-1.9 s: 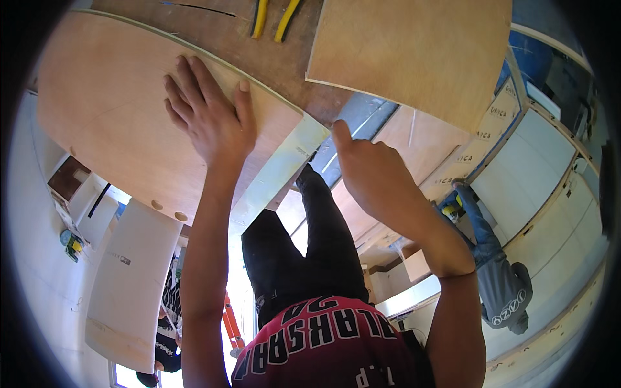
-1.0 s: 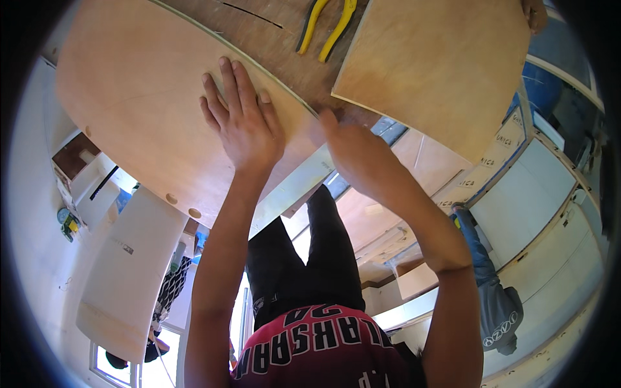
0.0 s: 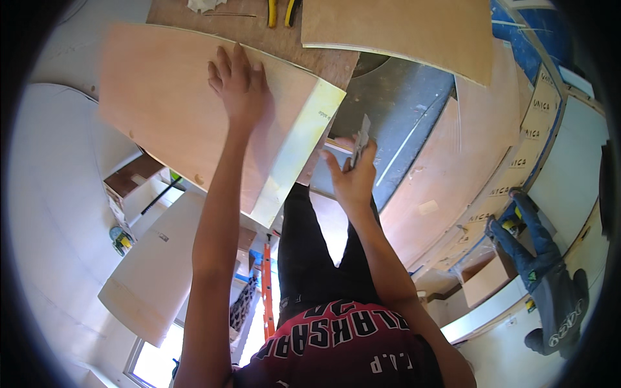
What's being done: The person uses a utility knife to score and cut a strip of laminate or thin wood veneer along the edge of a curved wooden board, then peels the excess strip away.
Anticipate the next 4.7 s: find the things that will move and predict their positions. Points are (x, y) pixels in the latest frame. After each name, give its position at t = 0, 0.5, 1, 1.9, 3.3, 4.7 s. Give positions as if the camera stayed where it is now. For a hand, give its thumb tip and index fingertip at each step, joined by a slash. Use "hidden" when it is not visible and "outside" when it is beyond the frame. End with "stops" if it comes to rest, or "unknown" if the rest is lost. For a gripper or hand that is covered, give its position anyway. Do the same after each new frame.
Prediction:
plywood board with hinge holes: (209, 116) (207, 110) (215, 102) (215, 103) (225, 95) (233, 113)
utility knife: (361, 141) (349, 140) (365, 143) (333, 71) (298, 153) (295, 166)
pale yellow laminate strip: (299, 150) (296, 152) (331, 143) (319, 122) stops
left hand: (257, 69)/(243, 45) (186, 156)/(190, 149) (210, 179)/(208, 177) (311, 59)/(300, 50) (309, 52)/(298, 40) (315, 49)/(301, 31)
right hand: (325, 151)/(354, 137) (301, 139)/(350, 127) (343, 148)/(366, 146) (318, 94)/(324, 92) (283, 179)/(293, 174) (280, 193)/(289, 186)

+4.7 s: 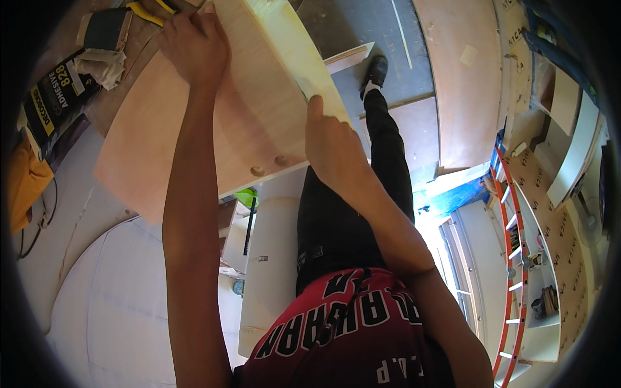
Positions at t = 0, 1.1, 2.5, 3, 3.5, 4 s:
plywood board with hinge holes: (213, 112) (192, 124) (196, 128) (205, 138) (197, 145) (192, 142)
utility knife: (307, 97) (309, 143) (350, 38) (319, 54) (262, 60) (257, 61)
pale yellow laminate strip: (299, 53) (299, 49) (317, 47) (296, 48) (230, 53) (214, 57)
left hand: (213, 6)/(193, 11) (210, 11)/(196, 14) (191, 187)/(192, 180) (212, 200)/(209, 193) (212, 210)/(211, 202) (213, 211)/(211, 202)
right hand: (317, 132)/(318, 119) (327, 148)/(314, 131) (327, 75)/(341, 43) (314, 84)/(318, 46) (274, 83)/(267, 44) (270, 80)/(261, 44)

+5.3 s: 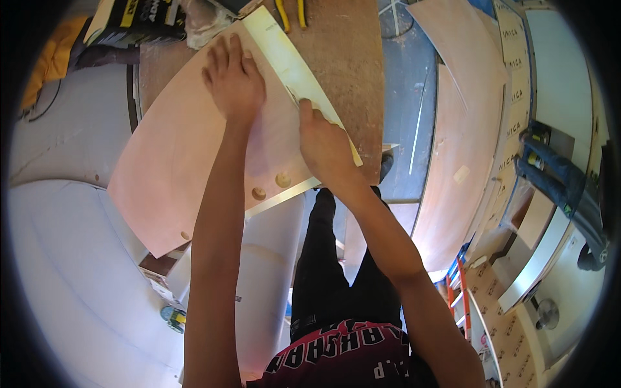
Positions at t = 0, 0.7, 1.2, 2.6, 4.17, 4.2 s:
plywood board with hinge holes: (213, 145) (213, 136) (218, 139) (233, 151) (202, 132) (200, 131)
utility knife: (294, 98) (298, 117) (310, 127) (355, 211) (251, 34) (249, 34)
left hand: (251, 52)/(240, 33) (251, 52)/(239, 32) (252, 52)/(240, 32) (246, 53)/(233, 32) (256, 64)/(232, 39) (258, 65)/(232, 39)
right hand: (307, 130)/(309, 111) (309, 144)/(311, 137) (322, 155)/(323, 142) (362, 234)/(365, 223) (247, 56)/(261, 53) (246, 56)/(260, 52)

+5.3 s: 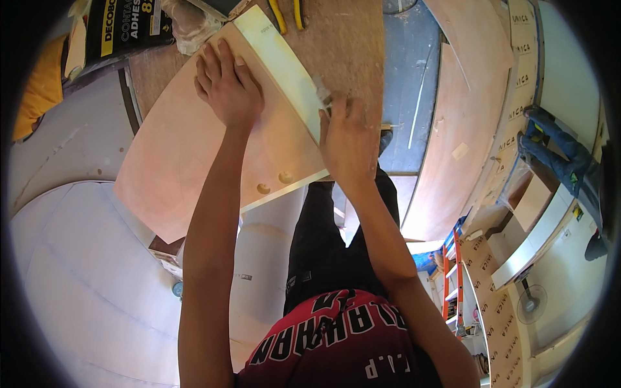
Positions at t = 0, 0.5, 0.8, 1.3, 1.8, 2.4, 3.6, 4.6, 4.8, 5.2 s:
utility knife: (323, 95) (318, 86) (321, 90) (276, 77) (295, 107) (319, 148) (354, 143) (253, 49) (256, 48) (304, 121)
pale yellow laminate strip: (289, 73) (293, 81) (295, 83) (290, 77) (290, 77) (290, 77) (303, 93) (275, 44) stops
right hand: (323, 117)/(338, 108) (312, 105)/(328, 99) (313, 101)/(326, 96) (293, 107)/(295, 95) (307, 134)/(309, 128) (329, 173)/(330, 162) (343, 149)/(356, 136) (266, 72)/(271, 66) (262, 66)/(272, 65) (318, 147)/(318, 135)

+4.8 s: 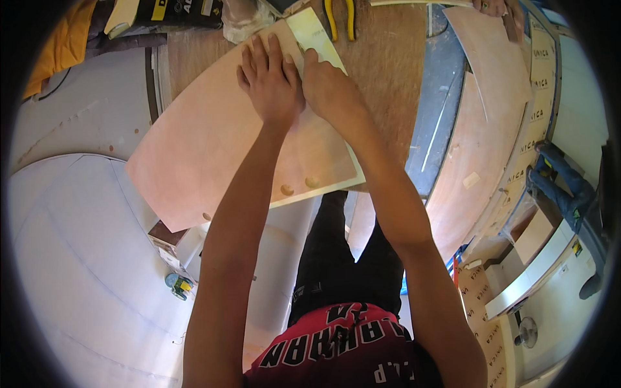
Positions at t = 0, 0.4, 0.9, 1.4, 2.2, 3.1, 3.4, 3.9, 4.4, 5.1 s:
plywood board with hinge holes: (238, 134) (242, 136) (249, 140) (257, 144) (243, 143) (236, 142) (235, 140) hidden hidden (222, 146)
utility knife: (302, 50) (336, 129) (354, 175) (359, 193) (369, 155) (316, 70) (342, 61) (336, 71) (429, 96) (434, 67)
pale yellow laminate strip: (322, 48) (322, 48) (322, 48) (322, 48) (336, 96) (303, 69) (336, 94) (327, 87) (403, 118) (405, 69)
right hand: (306, 70)/(315, 70) (346, 156)/(348, 145) (359, 198)/(361, 181) (365, 215)/(368, 198) (359, 170)/(372, 162) (316, 94)/(333, 80) (332, 78)/(345, 71) (340, 78)/(351, 74) (406, 100)/(419, 105) (420, 68)/(422, 48)

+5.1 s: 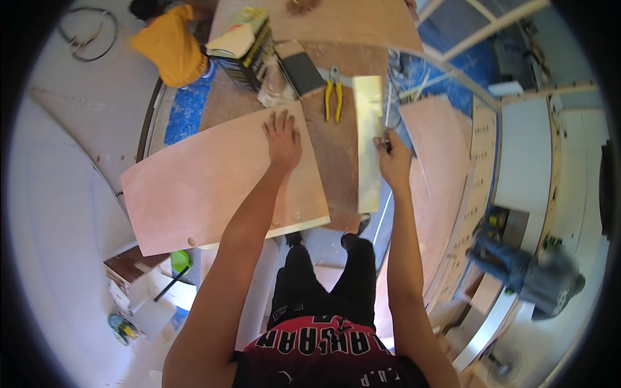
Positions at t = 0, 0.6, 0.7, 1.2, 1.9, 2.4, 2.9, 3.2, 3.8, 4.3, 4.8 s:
plywood board with hinge holes: (228, 182) (213, 190) (223, 186) (217, 187) (213, 191) (183, 246) (275, 320) (326, 264) (312, 230) (311, 233) (303, 231)
utility knife: (386, 142) (319, 177) (324, 166) (330, 163) (353, 163) hidden hidden hidden (246, 133) (231, 148) (228, 158)
pale yellow laminate strip: (369, 144) (341, 122) stops
left hand: (296, 131)/(292, 115) (269, 140)/(256, 127) (215, 159)/(192, 160) (169, 224)/(172, 223) (164, 241)/(163, 235) outside (376, 361)/(349, 361) (396, 315)/(378, 300) (381, 262)/(375, 254) (387, 256)/(386, 240) (304, 302)/(303, 305)
right hand: (378, 142)/(380, 131) (313, 181)/(311, 161) (318, 174)/(315, 153) (320, 171)/(324, 155) (339, 167)/(343, 158) (352, 157)/(348, 164) (433, 64)/(410, 58) (378, 51)/(372, 44) (243, 150)/(246, 126) (237, 155)/(241, 140) (234, 157)/(228, 146)

